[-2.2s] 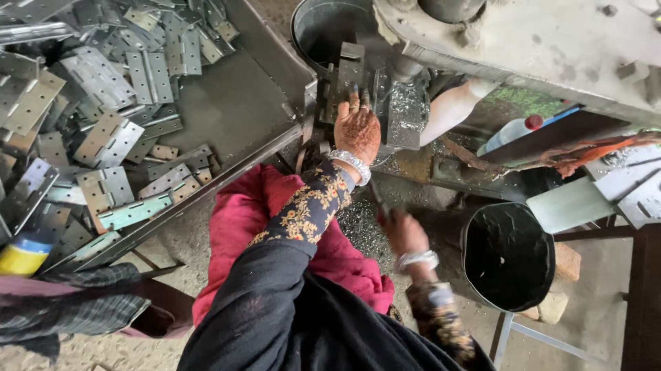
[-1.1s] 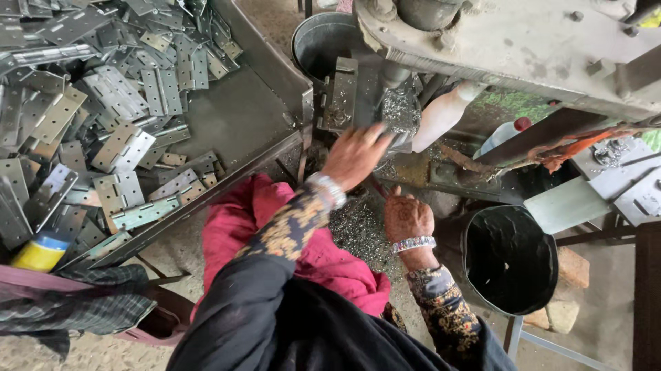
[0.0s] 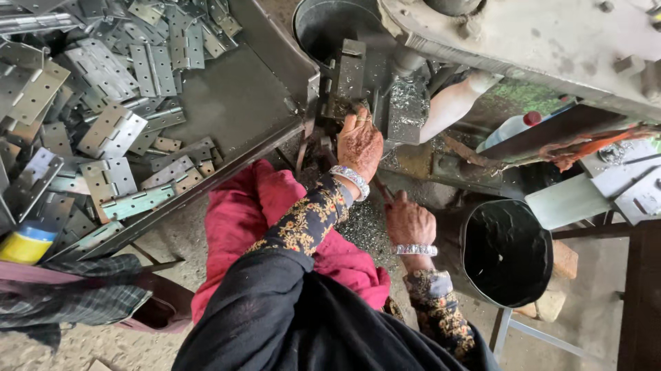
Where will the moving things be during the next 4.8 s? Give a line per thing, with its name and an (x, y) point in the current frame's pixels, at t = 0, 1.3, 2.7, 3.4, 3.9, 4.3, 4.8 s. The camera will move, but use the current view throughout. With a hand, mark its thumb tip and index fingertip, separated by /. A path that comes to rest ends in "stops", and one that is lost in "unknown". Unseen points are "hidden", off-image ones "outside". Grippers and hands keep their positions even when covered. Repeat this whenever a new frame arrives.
metal press lever handle: (384, 192) (375, 182) (406, 151) (406, 151) (405, 168) (391, 214) (394, 210)
left hand: (373, 138)/(367, 134) (335, 145)/(329, 132) (375, 321)/(387, 303) (307, 237)/(317, 232) (388, 126)/(383, 106) (387, 115)/(380, 98) (388, 103)/(384, 91)
right hand: (386, 213)/(398, 210) (403, 201)/(392, 195) (383, 284)/(382, 275) (420, 279)/(417, 277) (425, 172)/(433, 179) (393, 230)/(407, 231) (394, 232)/(406, 236)

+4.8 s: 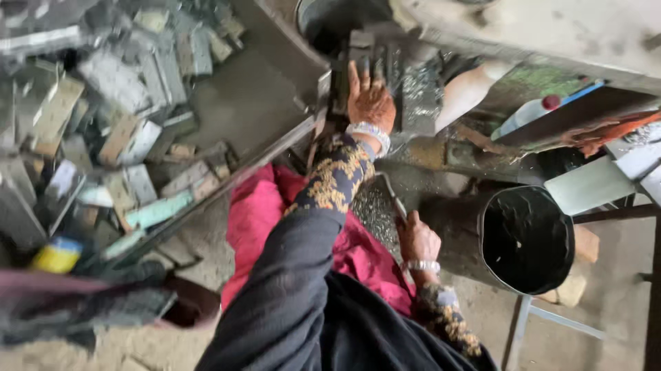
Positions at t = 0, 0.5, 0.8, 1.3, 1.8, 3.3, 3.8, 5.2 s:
metal press lever handle: (395, 201) (402, 176) (399, 174) (396, 181) (400, 191) (394, 181) (391, 195) (384, 182)
folded grey steel hinge: (185, 179) (185, 179) (208, 165) (246, 143) (389, 82) (380, 65) (387, 66) hidden
left hand: (384, 93)/(380, 81) (188, 184)/(181, 170) (227, 152)/(213, 135) (252, 146)/(239, 133) (389, 151)/(386, 139) (380, 106)/(375, 96) (382, 94)/(378, 84) (384, 135)/(367, 111)
right hand: (395, 222)/(408, 226) (424, 183)/(433, 183) (421, 179)/(427, 183) (407, 197)/(421, 196) (404, 201)/(420, 202) (403, 208)/(414, 202) (401, 210)/(414, 207) (397, 196)/(410, 193)

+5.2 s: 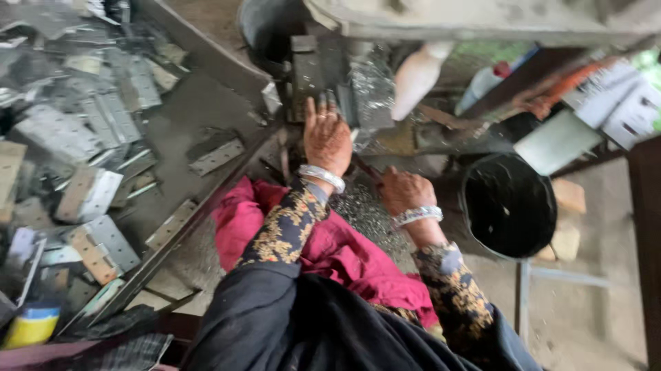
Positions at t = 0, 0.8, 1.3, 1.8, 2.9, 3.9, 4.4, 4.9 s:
metal press lever handle: (368, 171) (375, 192) (372, 184) (379, 181) (373, 166) (381, 168) (373, 174) (372, 183)
folded dark steel hinge: (217, 157) (217, 157) (217, 157) (217, 157) (211, 151) (339, 65) (338, 49) (323, 37)
left hand: (357, 125)/(337, 105) (353, 121)/(339, 105) (347, 107)/(338, 93) (343, 103)/(337, 105) (242, 142)/(228, 132) (370, 128)/(361, 106) (358, 105)/(341, 93) (350, 103)/(340, 89)
right hand: (382, 182)/(394, 178) (377, 200)/(393, 202) (379, 201)/(398, 207) (382, 200)/(399, 203) (391, 164)/(405, 158) (385, 181)/(401, 172) (380, 197)/(393, 195) (380, 192)/(394, 195)

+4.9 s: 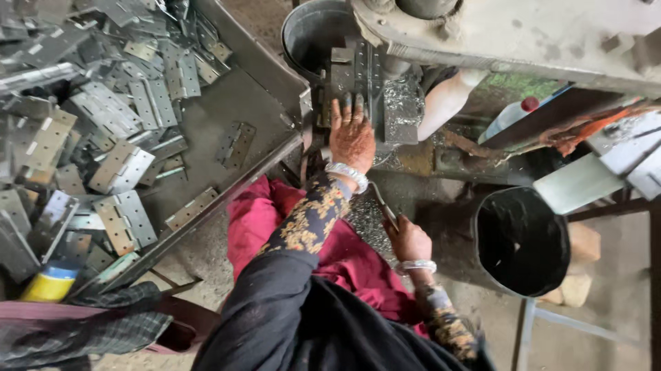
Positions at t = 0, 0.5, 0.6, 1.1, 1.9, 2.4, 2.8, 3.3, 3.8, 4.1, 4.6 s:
metal press lever handle: (384, 208) (390, 209) (387, 203) (386, 193) (389, 190) (385, 211) (388, 215) (382, 210) (384, 213) (391, 196) (391, 202)
folded dark steel hinge: (367, 70) (372, 84) (369, 87) hidden hidden hidden hidden hidden hidden hidden hidden
left hand: (374, 130)/(366, 116) (371, 124)/(366, 114) (370, 121)/(365, 115) (378, 135)/(364, 122) (375, 159)/(365, 149) (376, 145)/(367, 137) (372, 138)/(367, 126) (367, 133)/(362, 122) (357, 144)/(352, 129) (248, 150)/(238, 135) (242, 146)/(226, 141)
right hand: (391, 218)/(405, 223) (389, 221)/(404, 224) (390, 225)/(407, 227) (398, 210)/(410, 201) (404, 198)/(411, 191) (396, 224)/(405, 221) (393, 228)/(405, 228) (392, 229)/(403, 227) (393, 235)/(404, 229) (399, 214)/(414, 212) (393, 221)/(404, 208)

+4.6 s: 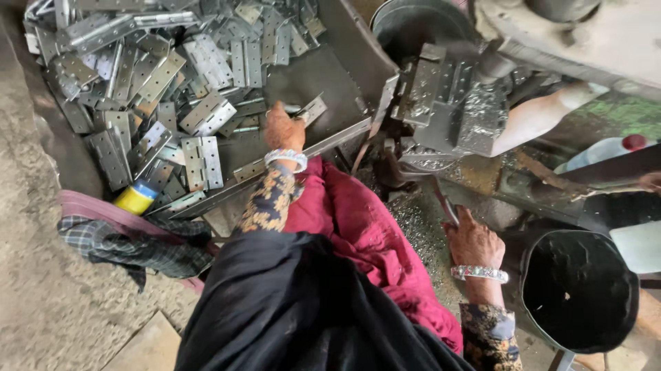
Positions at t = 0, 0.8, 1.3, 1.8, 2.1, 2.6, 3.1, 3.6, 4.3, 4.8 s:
metal press lever handle: (445, 203) (465, 199) (460, 209) (454, 211) (454, 214) (456, 213) (457, 203) (480, 203) (457, 214) (462, 205)
dark perforated steel hinge: (309, 111) (463, 80) (467, 75) (468, 78) (466, 73) (469, 72) (459, 65) hidden hidden hidden
left hand: (308, 115)/(294, 108) (445, 133)/(437, 119) (442, 141)/(434, 122) (440, 139)/(437, 121) (447, 131)/(445, 111) (446, 119)/(443, 103) (444, 108)/(442, 94) (470, 123)/(474, 105) (446, 136)/(439, 130) (450, 127)/(445, 115)
right hand: (443, 223)/(458, 211) (444, 221)/(459, 222) (443, 219)/(457, 223) (439, 221)/(453, 221) (441, 222)/(458, 227) (441, 224)/(455, 225) (440, 223)/(453, 224) (449, 210)/(464, 208) (433, 226)/(448, 228) (442, 217)/(455, 227)

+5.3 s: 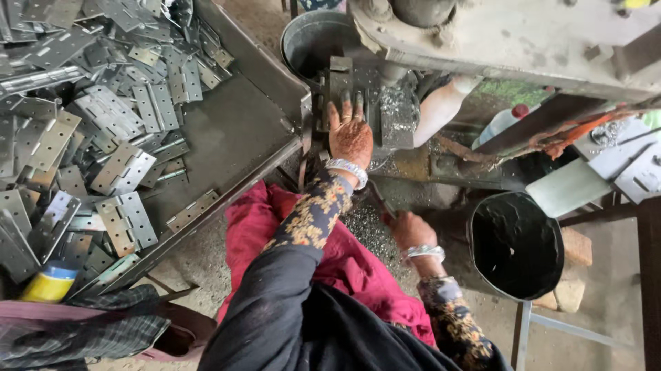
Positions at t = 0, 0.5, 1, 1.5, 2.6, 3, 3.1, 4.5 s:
metal press lever handle: (381, 200) (380, 197) (367, 204) (351, 190) (417, 193) (417, 193) (412, 194) (379, 200)
narrow brownish steel hinge: (192, 210) (192, 210) (192, 210) (209, 159) (340, 157) (348, 138) (358, 121) (361, 96)
left hand: (364, 130)/(360, 124) (359, 118)/(353, 119) (301, 174)/(299, 166) (205, 168)/(197, 164) (341, 170)/(332, 157) (347, 147)/(348, 130) (354, 137)/(356, 117) (368, 140)/(356, 127)
right hand: (385, 218)/(403, 223) (383, 221)/(399, 229) (396, 213)/(412, 210) (395, 192)/(405, 190) (340, 192)/(351, 166) (373, 167)/(388, 138) (382, 162)/(393, 138) (384, 219)/(398, 224)

